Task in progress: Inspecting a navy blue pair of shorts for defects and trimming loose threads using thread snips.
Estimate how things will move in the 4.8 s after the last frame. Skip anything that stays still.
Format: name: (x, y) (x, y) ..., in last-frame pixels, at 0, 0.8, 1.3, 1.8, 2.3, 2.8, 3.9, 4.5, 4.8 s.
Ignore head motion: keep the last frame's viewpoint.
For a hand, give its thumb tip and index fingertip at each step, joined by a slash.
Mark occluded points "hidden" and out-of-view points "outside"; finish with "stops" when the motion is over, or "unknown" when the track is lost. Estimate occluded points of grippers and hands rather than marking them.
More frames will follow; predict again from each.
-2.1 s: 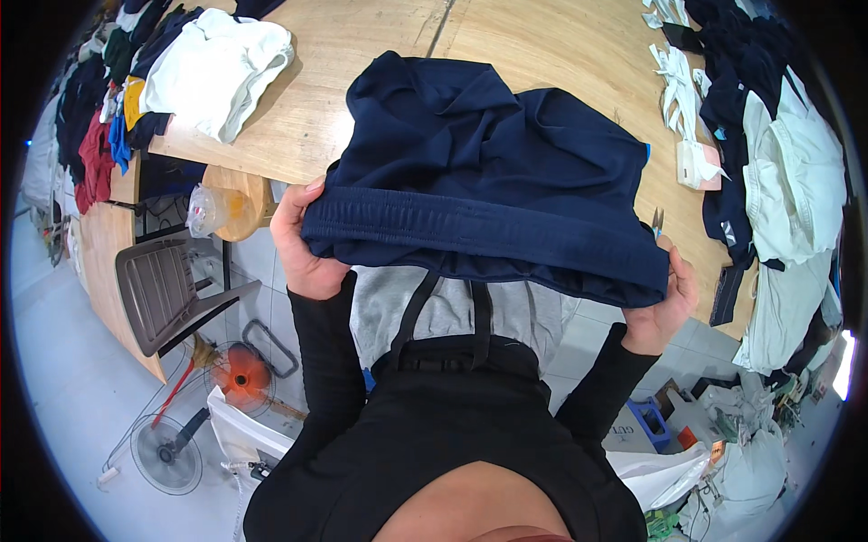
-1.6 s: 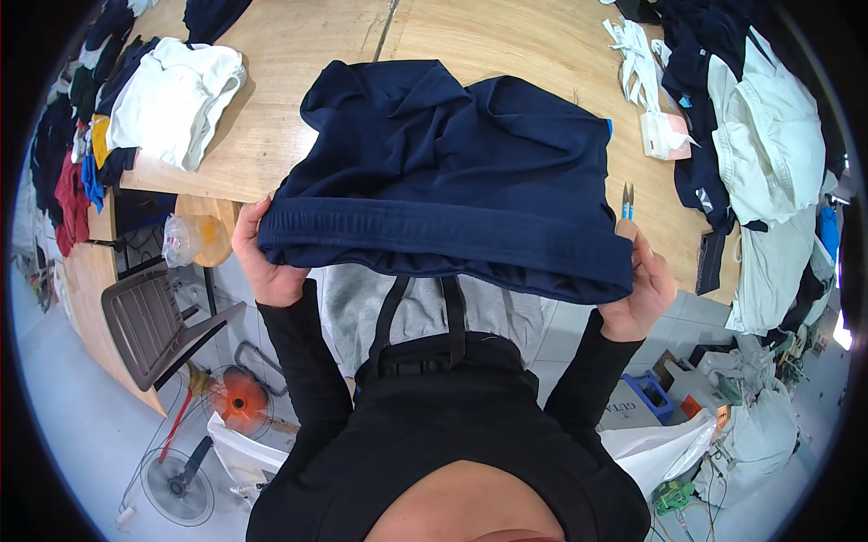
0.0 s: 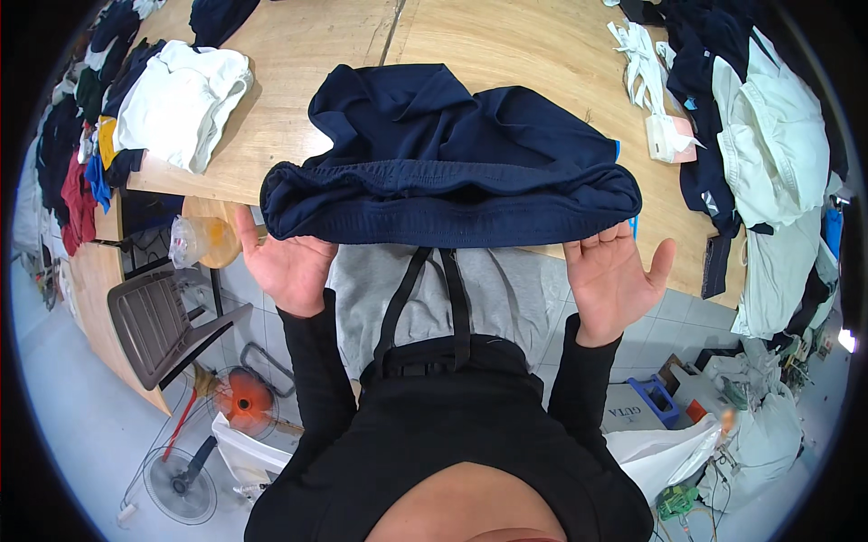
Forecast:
left hand: (237, 214)/(284, 168) (377, 202)/(399, 203) (461, 201)/(486, 210) (461, 230)/(472, 214) (475, 244)/(473, 211) (467, 234)/(467, 206) (449, 223)/(449, 200) (486, 229)/(492, 215) (471, 223)/(465, 239)

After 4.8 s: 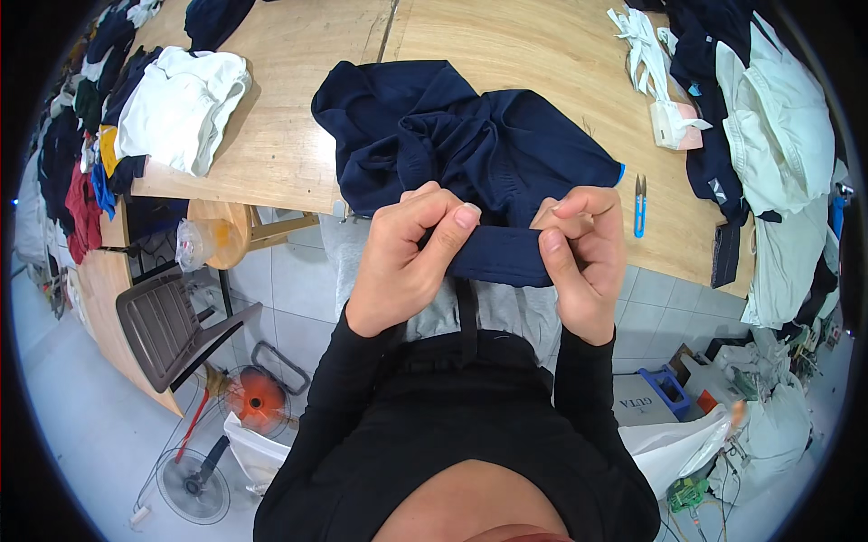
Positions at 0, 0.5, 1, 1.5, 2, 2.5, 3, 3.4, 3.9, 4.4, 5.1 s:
navy blue shorts: (465, 160) (462, 165) (461, 163) (463, 168) (469, 160) (474, 108) (471, 103) (482, 108) (487, 128) (494, 105) (491, 85)
left hand: (473, 216)/(468, 233) (468, 213)/(460, 237) (467, 213)/(461, 236) (413, 177)/(390, 159) (361, 172)/(371, 141) (373, 213)/(398, 211) (439, 193)/(446, 199) (431, 212)/(455, 194) (404, 224)/(432, 192) (413, 214)/(424, 172) (433, 166)/(451, 159)
right hand: (542, 234)/(558, 208) (539, 232)/(560, 209) (536, 230)/(554, 210) (539, 213)/(549, 208) (592, 201)/(600, 178) (558, 223)/(593, 193) (513, 243)/(498, 242) (572, 204)/(541, 175) (612, 225)/(581, 181) (623, 215)/(580, 169) (571, 179)/(519, 167)

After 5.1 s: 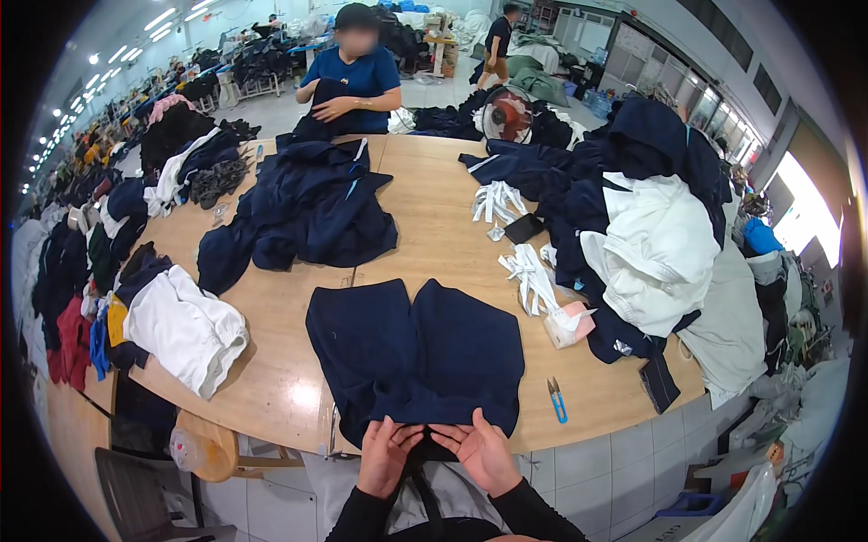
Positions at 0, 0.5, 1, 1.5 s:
left hand: (388, 419)/(400, 414) (413, 429)/(399, 410) (418, 420)/(400, 402) (411, 423)/(393, 402)
right hand: (482, 408)/(446, 410) (561, 418)/(477, 371) (673, 433)/(593, 323) (450, 483)/(436, 485)

